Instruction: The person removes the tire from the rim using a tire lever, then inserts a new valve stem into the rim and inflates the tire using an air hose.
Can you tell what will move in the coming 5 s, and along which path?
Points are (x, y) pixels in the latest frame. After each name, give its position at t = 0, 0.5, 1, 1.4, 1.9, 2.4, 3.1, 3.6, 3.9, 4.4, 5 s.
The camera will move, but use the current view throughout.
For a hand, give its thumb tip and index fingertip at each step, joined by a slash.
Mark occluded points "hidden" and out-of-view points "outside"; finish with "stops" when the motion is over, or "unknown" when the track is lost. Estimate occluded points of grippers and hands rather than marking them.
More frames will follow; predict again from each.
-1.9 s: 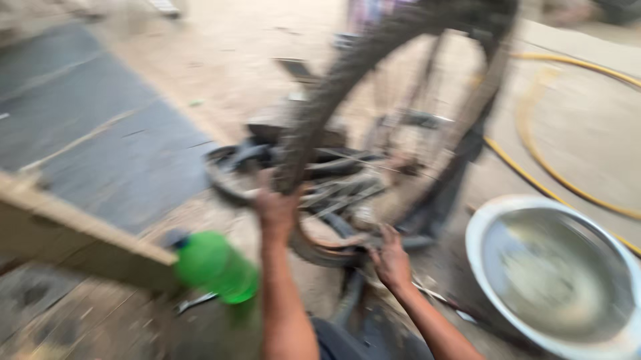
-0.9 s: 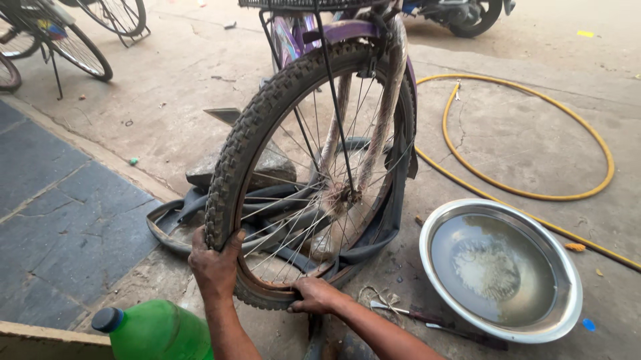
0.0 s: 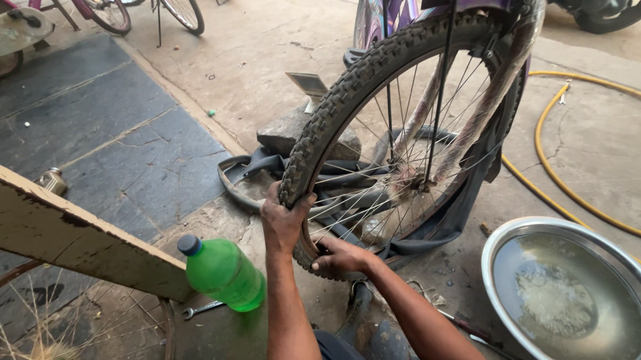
black rubber inner tube: (446, 228) (447, 227) (444, 232) (438, 231) (432, 233) (427, 236) (424, 232) (413, 233) (417, 242) (418, 239) (425, 234)
left hand: (313, 196)/(295, 186) (321, 198)/(295, 188) (316, 201)/(289, 194) (313, 202)/(286, 195) (312, 203)/(289, 195) (308, 207)/(292, 195) (310, 206)/(298, 184) (307, 183)/(297, 161) (334, 190)/(293, 177) (315, 184)/(307, 177) (316, 183)/(296, 176)
right hand: (313, 268)/(303, 250) (308, 262)/(313, 260) (397, 260)/(400, 238) (391, 252)/(392, 247) (381, 276)/(385, 261) (349, 291)/(356, 269) (348, 282)/(361, 272) (315, 215)/(312, 201) (317, 238)/(309, 225) (348, 265)/(351, 252) (348, 272)/(347, 272)

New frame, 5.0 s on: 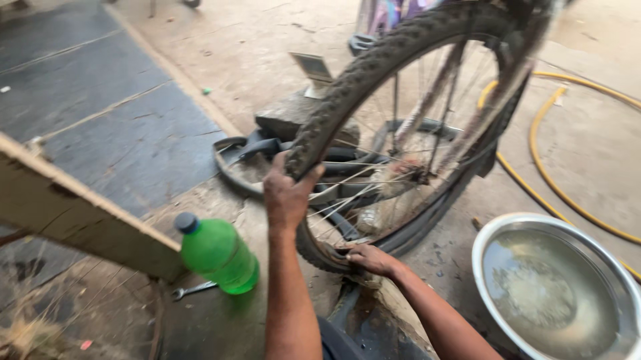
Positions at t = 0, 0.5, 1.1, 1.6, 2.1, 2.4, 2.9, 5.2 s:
bicycle front wheel with knobby black tire: (403, 145) (406, 143) (401, 143) (400, 143) (404, 143) (402, 142) (400, 141) (398, 171)
black rubber inner tube: (421, 225) (420, 226) (425, 222) (432, 214) (438, 209) (434, 211) (431, 209) hidden
left hand: (323, 167)/(303, 158) (324, 171)/(303, 155) (321, 173)/(301, 167) (315, 180)/(311, 162) (324, 177)/(303, 163) stops
right hand: (344, 258)/(343, 258) (321, 242)/(312, 236) (310, 227)/(304, 211) (297, 236)/(302, 222) (350, 261)/(356, 244) (337, 271)/(339, 248) (348, 245)/(347, 240) (329, 184)/(312, 161)

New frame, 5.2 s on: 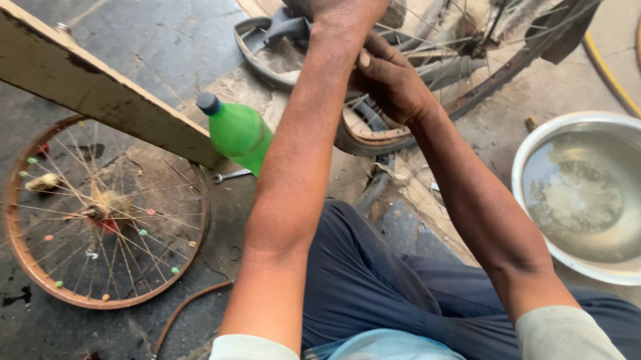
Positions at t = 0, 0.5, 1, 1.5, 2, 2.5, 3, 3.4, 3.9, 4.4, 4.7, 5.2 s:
bicycle front wheel with knobby black tire: (451, 40) outside outside outside outside outside (435, 28) (440, 22) (377, 97) (361, 87) (369, 76) (380, 71)
metal tire lever with dark red handle: (463, 186) (463, 186) (463, 186) (463, 186) (463, 186) (463, 186) (463, 186) (463, 186) (462, 199) (462, 204) (494, 196) (557, 181)
right hand: (363, 58)/(345, 30) (349, 63)/(331, 57) (364, 87)/(365, 80) (324, 58)/(314, 39) (323, 67)/(322, 40) (343, 106)/(338, 87) (324, 111)/(315, 101) (317, 111)/(315, 104) (411, 180)/(416, 165) (469, 216)/(473, 215) (484, 197)/(492, 192) (548, 193)/(553, 188)

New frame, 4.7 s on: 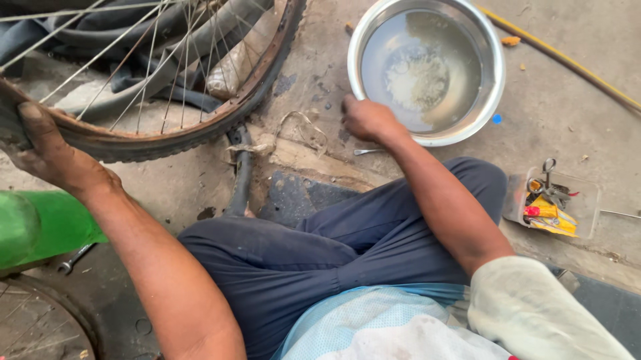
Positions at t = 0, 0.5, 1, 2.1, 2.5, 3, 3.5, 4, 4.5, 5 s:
bicycle front wheel with knobby black tire: (150, 55) (160, 44) (164, 8) outside (162, 5) (159, 6) (165, 3) outside outside outside
metal tire lever with dark red handle: (346, 118) (383, 76) (137, 117) (151, 167) (192, 125) (154, 117) (184, 167) (174, 165) hidden hidden
left hand: (37, 114)/(24, 114) (68, 110)/(56, 107) (81, 102)/(64, 94) (78, 107)/(61, 88) (81, 104)/(62, 90) (81, 106)/(65, 90) (83, 109)/(68, 89) (91, 127)/(101, 102) outside outside
right hand: (344, 120)/(349, 111) (388, 89)/(391, 81) (202, 108)/(196, 98) (177, 184)/(176, 180) (234, 126)/(231, 118) (198, 102)/(199, 104) (201, 177)/(198, 152) (179, 181)/(194, 188) (115, 173)/(89, 136) (144, 201)/(125, 187)

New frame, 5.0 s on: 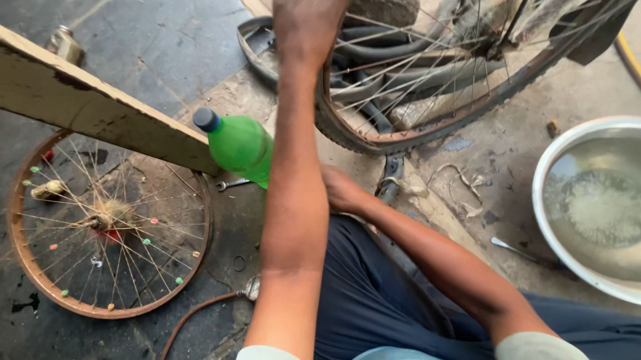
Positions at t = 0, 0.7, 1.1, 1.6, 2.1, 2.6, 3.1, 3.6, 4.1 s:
bicycle front wheel with knobby black tire: (456, 45) (443, 45) (435, 43) (445, 32) (445, 38) (443, 39) (441, 44) (437, 49) (437, 53)
metal tire lever with dark red handle: hidden (377, 105) (364, 109) (344, 145) (333, 154) (332, 148) (380, 127) (363, 116) (331, 155)
left hand: outside (330, 70)/(318, 66) (323, 67)/(319, 57) (317, 57)/(317, 49) (314, 56)/(318, 48) (316, 59)/(317, 48) (318, 58)/(317, 48) (321, 62)/(318, 52) (334, 67)/(333, 49)
right hand: (304, 184)/(297, 166) (397, 113)/(387, 109) (385, 121)/(374, 117) (358, 158)/(353, 147) (333, 168)/(333, 178) (323, 163)/(327, 172) (393, 147)/(396, 137) (387, 126)/(378, 124) (311, 164)/(310, 163)

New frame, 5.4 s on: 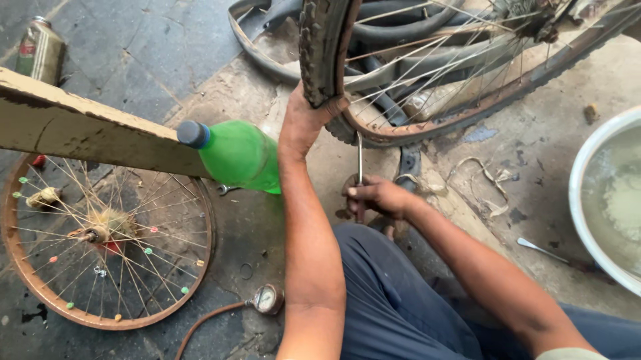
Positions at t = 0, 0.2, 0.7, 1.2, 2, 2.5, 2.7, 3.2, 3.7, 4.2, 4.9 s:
bicycle front wheel with knobby black tire: (476, 35) (482, 32) (474, 38) (469, 40) (479, 28) (486, 25) (489, 29) (504, 4) (507, 9) (507, 8) (500, 13)
metal tire lever with dark red handle: (361, 180) (363, 207) (338, 211) stops
left hand: (348, 102)/(337, 79) (347, 101)/(334, 78) (348, 102)/(339, 81) (345, 102)/(341, 89) (345, 96)/(339, 82) (392, 11)/outside (363, 76)/(323, 25) (348, 113)/(314, 69) (356, 110)/(329, 70) (350, 117)/(326, 70) (348, 115)/(324, 81)
right hand: (351, 189)/(348, 192) (351, 202)/(346, 198) (374, 150)/(381, 118) (367, 148)/(375, 123) (364, 154)/(381, 125) (357, 136)/(362, 102) (353, 134)/(357, 112) (362, 98)/(356, 95) (362, 122)/(354, 86) (349, 136)/(353, 83) (357, 135)/(355, 94)

